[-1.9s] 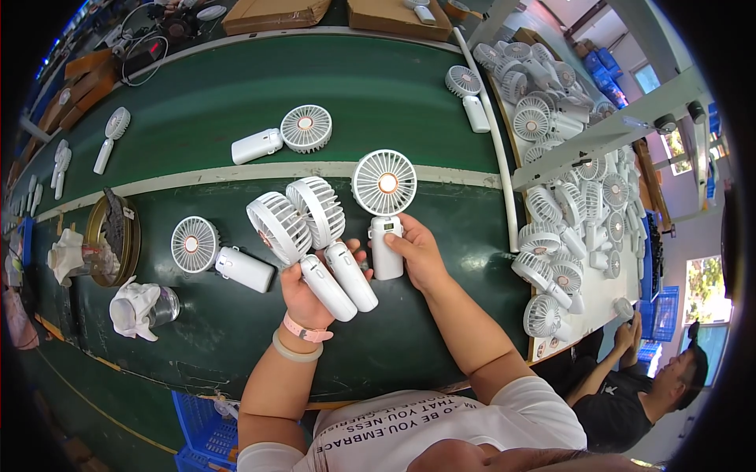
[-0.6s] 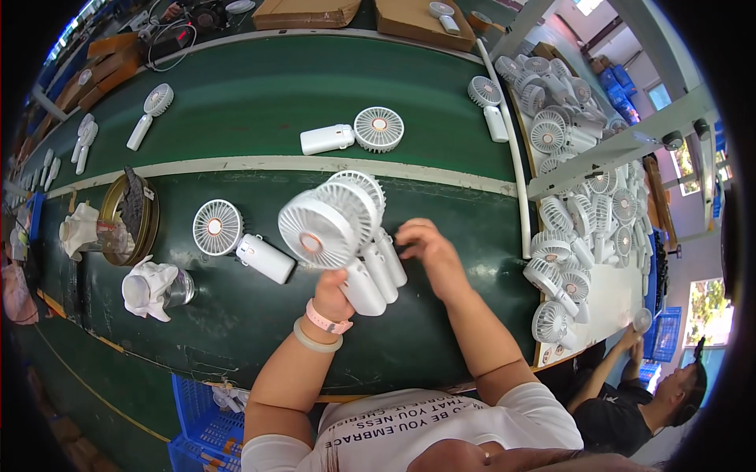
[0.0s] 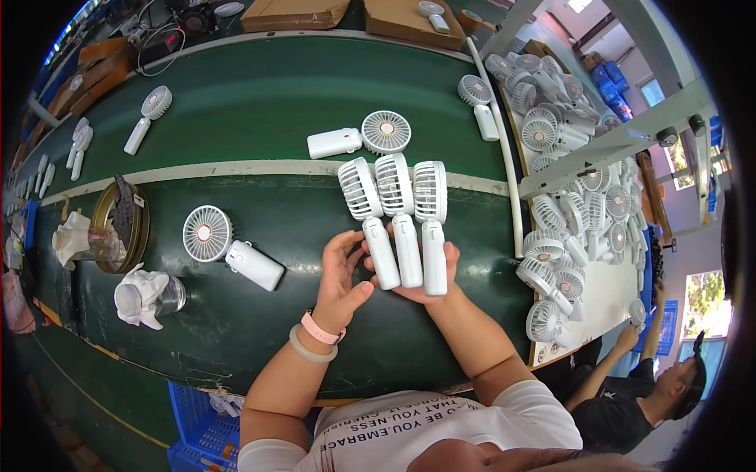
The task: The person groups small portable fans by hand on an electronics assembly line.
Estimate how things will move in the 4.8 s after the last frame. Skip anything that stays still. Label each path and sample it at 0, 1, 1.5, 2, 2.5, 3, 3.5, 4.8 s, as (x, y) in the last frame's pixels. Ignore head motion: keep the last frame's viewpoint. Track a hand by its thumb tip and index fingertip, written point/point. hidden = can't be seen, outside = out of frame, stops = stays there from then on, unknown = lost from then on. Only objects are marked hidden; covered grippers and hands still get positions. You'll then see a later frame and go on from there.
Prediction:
bunch of white handheld fans: (398, 219) (396, 220) (584, 276) (607, 262) (600, 252) (601, 260) (603, 275) (603, 275)
white handheld fan: (230, 248) (230, 248) (230, 248) (230, 248) (230, 248) (230, 248) (230, 248) (244, 239)
clear bottle wrapped in white cloth: (150, 296) (150, 296) (150, 296) (150, 296) (150, 296) (150, 284) (332, 293) (346, 264)
left hand: (370, 284)/(351, 229) (396, 288)/(392, 256) (390, 285)/(399, 264) (395, 323)/(413, 299) (227, 299)/(202, 288) (164, 286)/(126, 284) (345, 337)/(298, 274) (273, 262)/(246, 235)
right hand: (460, 243)/(389, 223) (448, 243)/(387, 224) (578, 320)/(574, 280) (624, 265)/(612, 264) (607, 261)/(604, 261) (617, 228)/(632, 214) (333, 343)/(317, 263) (336, 271)/(319, 251)

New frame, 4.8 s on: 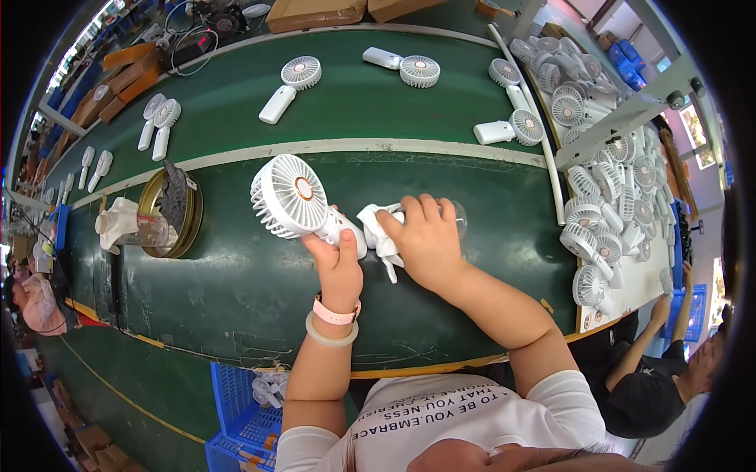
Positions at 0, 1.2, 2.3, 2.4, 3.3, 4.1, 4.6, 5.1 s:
white handheld fan: (310, 210) (284, 205) (341, 220) (360, 216) (408, 199) (401, 198) (399, 199) (396, 204)
clear bottle wrapped in white cloth: (410, 230) (392, 216) (280, 199) stops
white handheld fan: (512, 130) (512, 130) (512, 130) (512, 130) (518, 112) (481, 155) (496, 150) (488, 156)
left hand: (341, 229)/(311, 207) (313, 225)/(295, 202) (376, 252)/(366, 209) (387, 242)/(376, 211) (422, 219)/(419, 202) (417, 215)/(415, 198) (413, 223)/(409, 201) (394, 219)/(405, 209)
right hand: (401, 237)/(385, 217) (385, 223)/(369, 200) (397, 232)/(394, 200) (420, 248)/(414, 222) (484, 137)/(494, 126) (488, 181)/(453, 170) (485, 184)/(443, 180) (452, 202)/(443, 186)

